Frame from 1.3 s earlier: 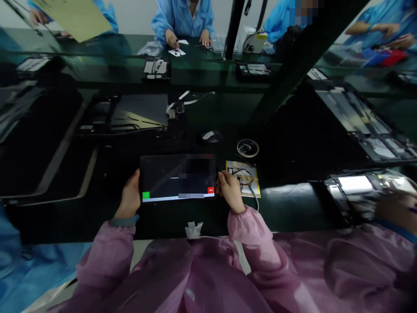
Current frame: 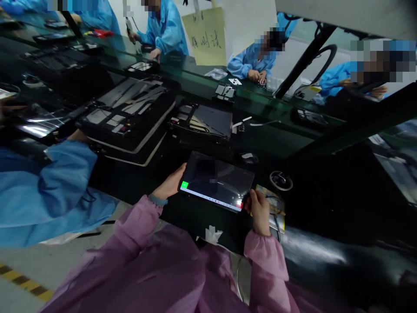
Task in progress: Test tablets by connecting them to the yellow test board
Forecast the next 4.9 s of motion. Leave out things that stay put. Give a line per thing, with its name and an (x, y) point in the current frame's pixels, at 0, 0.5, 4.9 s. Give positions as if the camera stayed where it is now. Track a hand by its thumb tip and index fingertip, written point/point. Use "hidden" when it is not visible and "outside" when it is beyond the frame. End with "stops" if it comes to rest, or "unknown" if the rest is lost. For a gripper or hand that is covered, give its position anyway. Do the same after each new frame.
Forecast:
right hand: (250, 189)/(249, 198) (253, 191)/(250, 198) (293, 223)/(287, 215)

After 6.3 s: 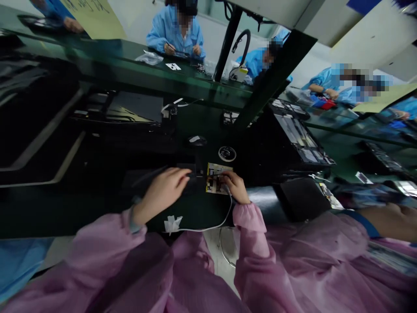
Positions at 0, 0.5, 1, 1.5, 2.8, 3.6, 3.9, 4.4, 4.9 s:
left hand: (186, 177)/(191, 172) (217, 180)/(219, 179) (215, 183)/(217, 182) (206, 168)/(205, 168) (205, 172)/(206, 171) stops
right hand: (225, 176)/(221, 175) (225, 182)/(221, 182) (220, 183)/(213, 185) (223, 171)/(218, 175) (209, 178)/(210, 176) (208, 178)/(209, 175) (208, 178)/(209, 176) (210, 179)/(209, 176) (207, 182)/(208, 177)

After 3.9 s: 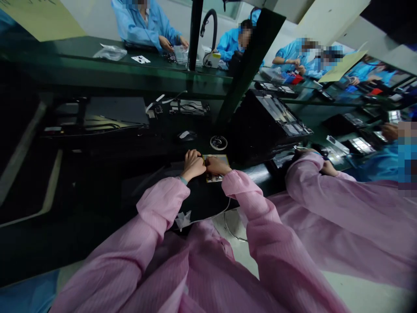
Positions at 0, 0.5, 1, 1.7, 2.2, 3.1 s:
black tablet screen assembly: (154, 177) (153, 179) (154, 178) (154, 179) (155, 185) (165, 180)
left hand: (201, 166)/(203, 163) (202, 165)/(203, 164) (203, 166)/(203, 165) (206, 161)/(203, 163) (127, 192)/(116, 182) (121, 190)/(128, 190)
right hand: (206, 170)/(206, 167) (208, 170)/(206, 167) (206, 173)/(205, 168) (211, 168)/(210, 167) (188, 172)/(188, 160) (208, 172)/(202, 167)

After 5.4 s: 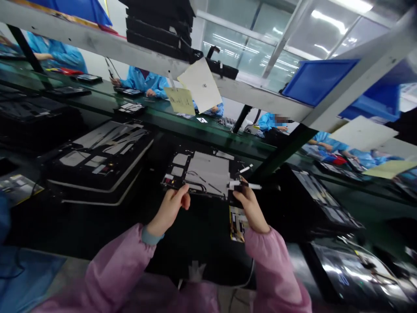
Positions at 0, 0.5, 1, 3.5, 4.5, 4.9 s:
black tablet screen assembly: (201, 173) (172, 241) (211, 150) (204, 255) (194, 249) (192, 250)
left hand: (187, 187)/(185, 208) (158, 264)/(147, 278) (178, 172)/(181, 155) (176, 247)/(177, 242) (183, 219)/(179, 217) (169, 273)/(170, 237)
right hand: (232, 191)/(233, 179) (216, 240)/(215, 232) (242, 170)/(241, 166) (275, 266)/(251, 243) (243, 249)/(237, 241) (234, 256)/(230, 246)

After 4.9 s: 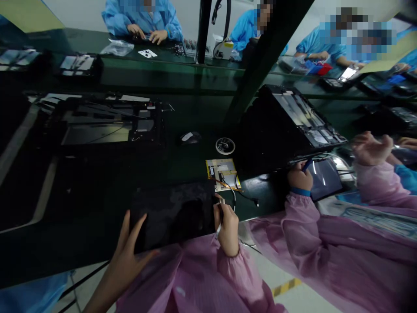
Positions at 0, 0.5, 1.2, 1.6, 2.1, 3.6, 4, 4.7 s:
black tablet screen assembly: (173, 214) (131, 212) (157, 200) (157, 195) (157, 190) (163, 191) (164, 190) (166, 189)
yellow test board: (223, 175) (223, 175) (216, 177) (215, 174) (217, 182) stops
right hand: (215, 206)/(211, 198) (179, 192)/(173, 188) (204, 195)/(202, 184) (212, 192)/(219, 170) (220, 197)/(216, 174) (221, 191)/(215, 188) (215, 188)/(209, 184) (214, 189)/(209, 185)

